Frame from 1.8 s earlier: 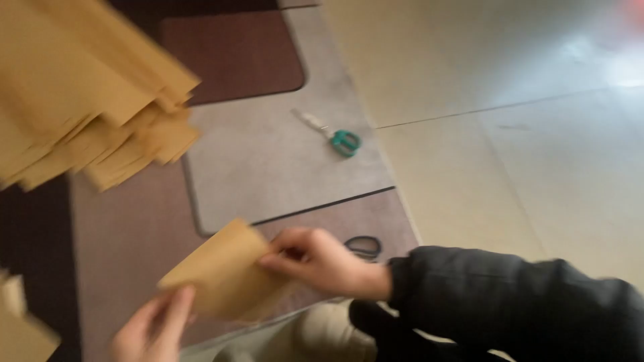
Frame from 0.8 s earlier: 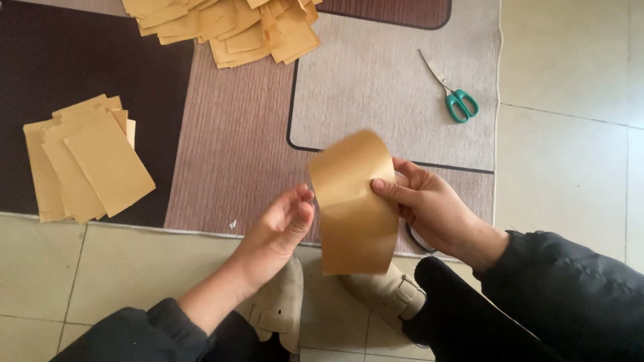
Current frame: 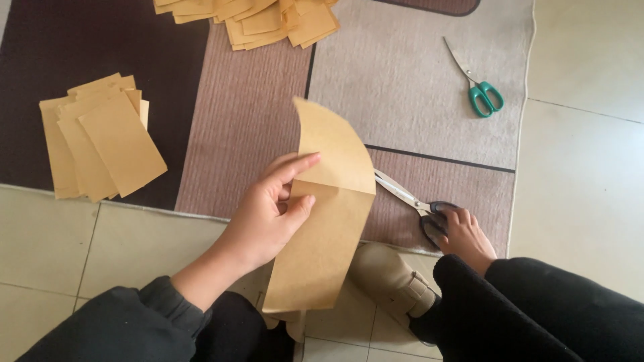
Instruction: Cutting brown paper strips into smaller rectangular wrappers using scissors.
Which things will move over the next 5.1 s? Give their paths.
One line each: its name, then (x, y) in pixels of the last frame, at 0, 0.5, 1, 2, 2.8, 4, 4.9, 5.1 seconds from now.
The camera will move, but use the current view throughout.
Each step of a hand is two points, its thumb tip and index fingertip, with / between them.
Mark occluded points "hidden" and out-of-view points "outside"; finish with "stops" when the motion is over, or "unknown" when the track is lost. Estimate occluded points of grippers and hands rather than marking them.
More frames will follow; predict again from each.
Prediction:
short brown paper strip: (330, 196) (322, 196) (293, 180) (315, 198) (316, 198) (314, 202) (320, 208) (322, 207)
black-handled scissors: (421, 207) (425, 202) (449, 230) (412, 231) (409, 232) (411, 233) (401, 236) (400, 238)
left hand: (309, 203)/(318, 155) (306, 212)/(308, 151) (275, 197)/(280, 139) (290, 218)/(302, 157) (291, 219)/(307, 155) (292, 219)/(304, 155) (303, 225)/(318, 163) (304, 226)/(320, 166)
right hand: (438, 238)/(445, 211) (440, 229)/(439, 206) (471, 250)/(449, 231) (433, 254)/(436, 255) (435, 257)/(436, 256) (430, 259)/(438, 257) (421, 260)/(430, 257) (421, 263)/(430, 259)

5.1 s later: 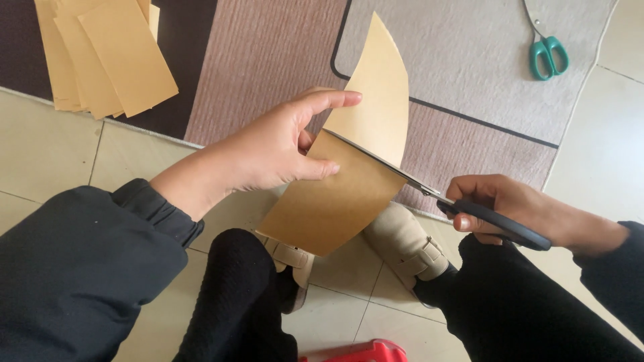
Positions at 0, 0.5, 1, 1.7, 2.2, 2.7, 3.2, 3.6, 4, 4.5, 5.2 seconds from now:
short brown paper strip: (357, 151) (359, 163) (347, 142) (400, 115) (427, 123) (397, 141) (138, 55) (128, 49) stops
black-handled scissors: (437, 197) (433, 201) (451, 167) (441, 166) stops
left hand: (334, 170)/(361, 103) (336, 177)/(364, 112) (329, 157)/(343, 99) (357, 140)/(357, 108) (366, 164)/(378, 157) (352, 172)/(345, 182) (127, 97)/(130, 117) (107, 83)/(118, 96) outside outside outside
right hand: (452, 227)/(461, 225) (448, 228)/(456, 226) (458, 186)/(472, 178) (414, 172)/(419, 190) (442, 130)/(425, 124) (422, 144)/(433, 119) (380, 219)/(373, 207) (387, 204)/(381, 202) (405, 156)/(401, 147) (418, 108)/(440, 63) (421, 114)/(442, 64)

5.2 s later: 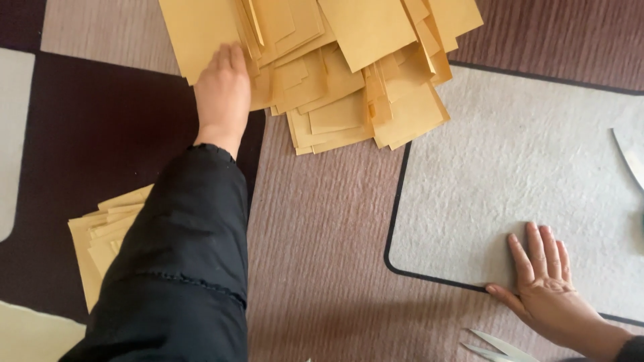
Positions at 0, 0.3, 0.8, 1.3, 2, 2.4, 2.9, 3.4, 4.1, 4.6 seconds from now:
long brown paper strip: (203, 28) (202, 13) outside (243, 169) outside outside outside outside outside outside
left hand: (233, 72)/(234, 44) (229, 78)/(236, 70) (240, 71)/(235, 85) (341, 314)/(371, 307) outside/(331, 344) (263, 303)/(264, 292) (295, 283)/(298, 272) (306, 314)/(298, 294) (310, 334)/(299, 332) (307, 331)/(300, 328)
right hand: (492, 293)/(513, 235) (492, 292)/(514, 236) (486, 288)/(508, 234) (480, 311)/(501, 256) outside outside outside outside/(479, 357) (515, 361)/(501, 339) (515, 359)/(504, 336)

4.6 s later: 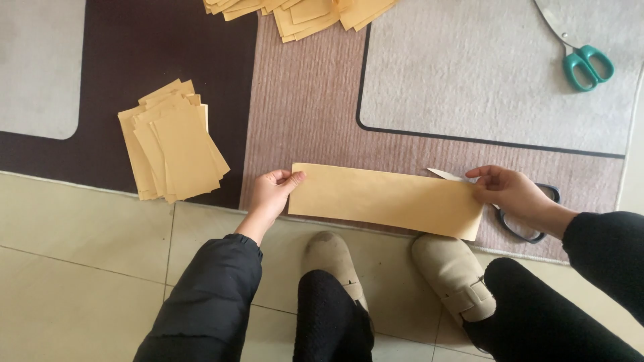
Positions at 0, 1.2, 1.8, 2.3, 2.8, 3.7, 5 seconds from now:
long brown paper strip: (385, 200) (386, 199) (382, 190) (398, 187) (397, 179) (378, 136) (380, 148)
left hand: (305, 173)/(301, 180) (304, 170)/(301, 177) (296, 162)/(292, 176) (321, 160)/(310, 170) (290, 149)/(289, 155) (261, 150)/(254, 168) (262, 158)/(256, 174)
right hand: (475, 192)/(467, 180) (477, 193)/(470, 179) (474, 183)/(473, 166) (472, 153)/(493, 108) (432, 181)/(447, 174) (534, 70)/(519, 89) (529, 75)/(509, 102)

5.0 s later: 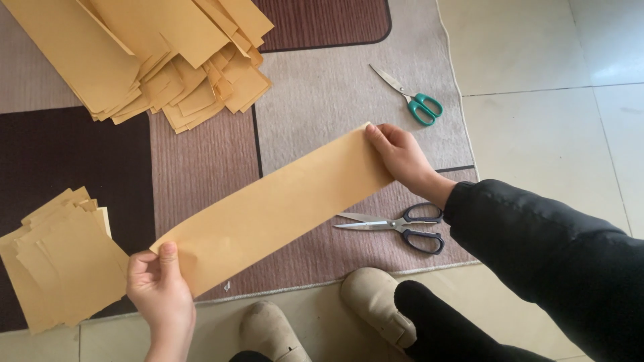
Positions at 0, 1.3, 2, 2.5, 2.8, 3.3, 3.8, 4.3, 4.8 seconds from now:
long brown paper strip: (277, 206) (326, 258) (296, 238) (299, 251) (283, 232) (288, 225) (295, 241) (243, 228) (261, 236)
left hand: (167, 244)/(164, 262) (289, 220)/(294, 221) (253, 219)/(252, 225) (276, 233)/(273, 235) (217, 223)/(218, 228) (267, 239)/(240, 211) (259, 248)/(265, 259) (220, 238)/(178, 186) (252, 253)/(232, 194)
right hand: (369, 125)/(367, 146) (297, 225)/(298, 222) (333, 192)/(329, 189) (307, 216)/(304, 224) (357, 175)/(355, 177) (330, 220)/(336, 225) (350, 238)/(337, 232) (421, 243)/(415, 214) (415, 251)/(413, 223)

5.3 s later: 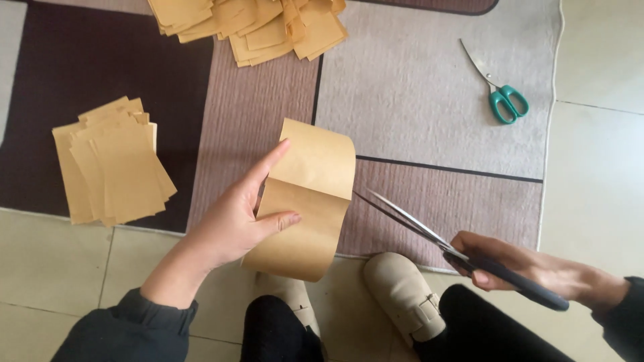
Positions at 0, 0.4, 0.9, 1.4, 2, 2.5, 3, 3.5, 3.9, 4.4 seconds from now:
black-handled scissors: (448, 249) (430, 250) (421, 247) (418, 246) (416, 244) (417, 245) (418, 245) (418, 244) (420, 244) (415, 242)
long brown paper strip: (310, 197) (319, 208) (323, 210) (323, 210) (322, 211) (324, 212) (324, 213) (323, 211) (324, 212) (329, 215)
left hand: (296, 218)/(288, 142) (309, 229)/(303, 152) (312, 236)/(306, 153) (310, 236)/(307, 153) (311, 236)/(309, 154) (308, 237)/(308, 155) (308, 238)/(308, 155) (307, 237)/(308, 152) (307, 238)/(309, 154) (315, 241)/(315, 155)
right hand: (470, 280)/(469, 278) (449, 279)/(452, 276) (437, 277)/(444, 273) (435, 275)/(441, 272) (434, 276)/(439, 272) (435, 272)/(441, 271) (435, 275)/(439, 271) (433, 273)/(441, 269) (432, 274)/(445, 266) (427, 272)/(435, 267)

